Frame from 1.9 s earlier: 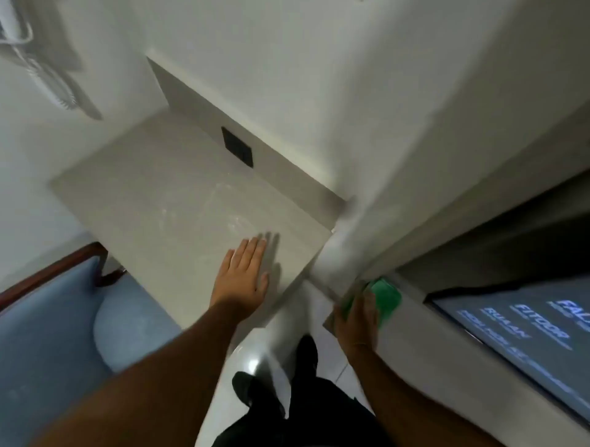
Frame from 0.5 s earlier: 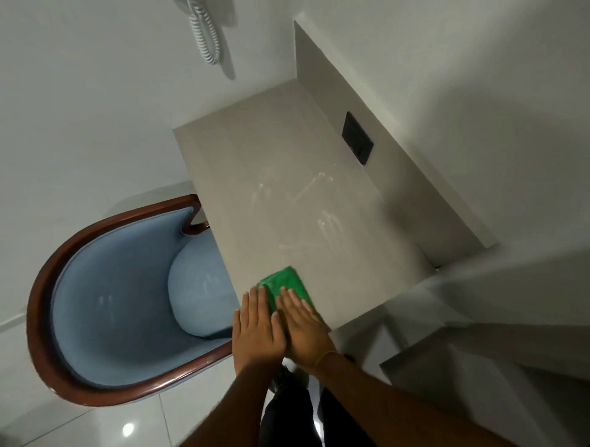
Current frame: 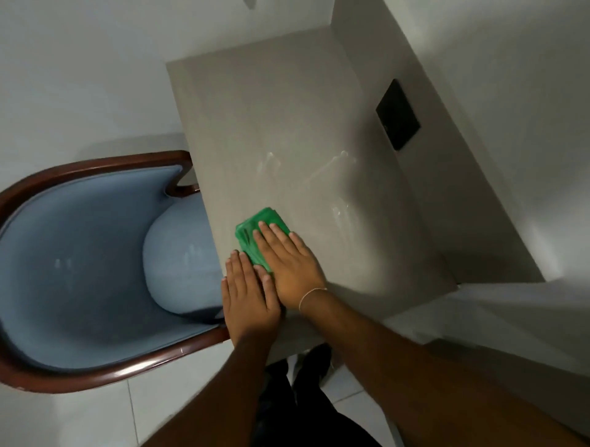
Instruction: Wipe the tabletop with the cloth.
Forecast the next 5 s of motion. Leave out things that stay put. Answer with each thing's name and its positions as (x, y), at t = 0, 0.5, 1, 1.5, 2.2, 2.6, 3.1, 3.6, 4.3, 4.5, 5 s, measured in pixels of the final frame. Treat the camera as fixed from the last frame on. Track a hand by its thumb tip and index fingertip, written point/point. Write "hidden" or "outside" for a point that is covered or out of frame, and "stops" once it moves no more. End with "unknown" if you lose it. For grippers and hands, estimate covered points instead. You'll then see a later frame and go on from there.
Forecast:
green cloth: (265, 239) (389, 269) (301, 159) (296, 198) (279, 171) (349, 124) (277, 188) (313, 130) (233, 68) (301, 67) (270, 152)
left hand: (262, 277)/(239, 255) (263, 281)/(244, 257) (263, 281)/(245, 256) (251, 226)/(231, 205) (251, 209)/(234, 183) stops
right hand: (263, 262)/(263, 231) (376, 268)/(391, 246) (281, 163)/(299, 140) (281, 204)/(291, 175) (271, 178)/(277, 153) (334, 130)/(353, 114) (268, 210)/(271, 183) (296, 135)/(314, 116) (233, 68)/(235, 47) (296, 68)/(308, 52) (255, 167)/(273, 136)

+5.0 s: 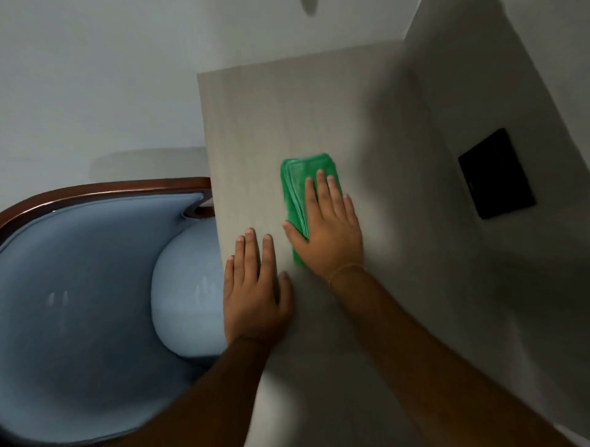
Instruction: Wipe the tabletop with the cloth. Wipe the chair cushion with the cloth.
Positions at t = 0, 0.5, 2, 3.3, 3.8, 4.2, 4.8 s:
green cloth: (312, 203) (351, 317) (16, 386) (104, 365) (127, 328) (204, 302) (171, 274)
left hand: (281, 274)/(262, 237) (283, 285)/(268, 248) outside outside outside (97, 351)/(79, 316) (143, 339)/(127, 307)
right hand: (289, 221)/(317, 181) (343, 337)/(352, 307) outside/(31, 344) (89, 367)/(104, 365) (121, 324)/(129, 315) (201, 305)/(210, 288) (175, 298)/(171, 275)

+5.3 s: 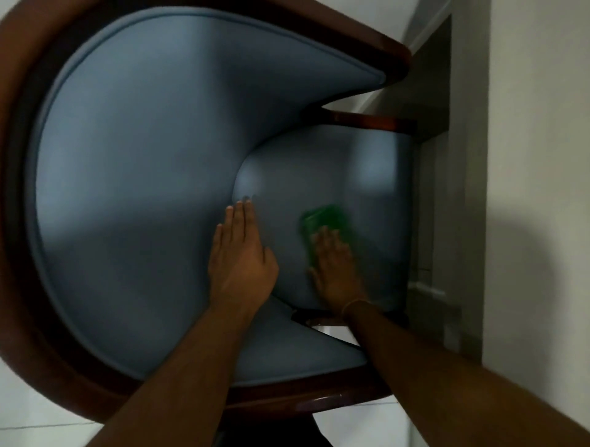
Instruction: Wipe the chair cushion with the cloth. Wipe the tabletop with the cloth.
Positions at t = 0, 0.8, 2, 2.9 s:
green cloth: (326, 236) (380, 178) outside outside
right hand: (311, 265)/(317, 234) (353, 190)/(377, 174) outside outside

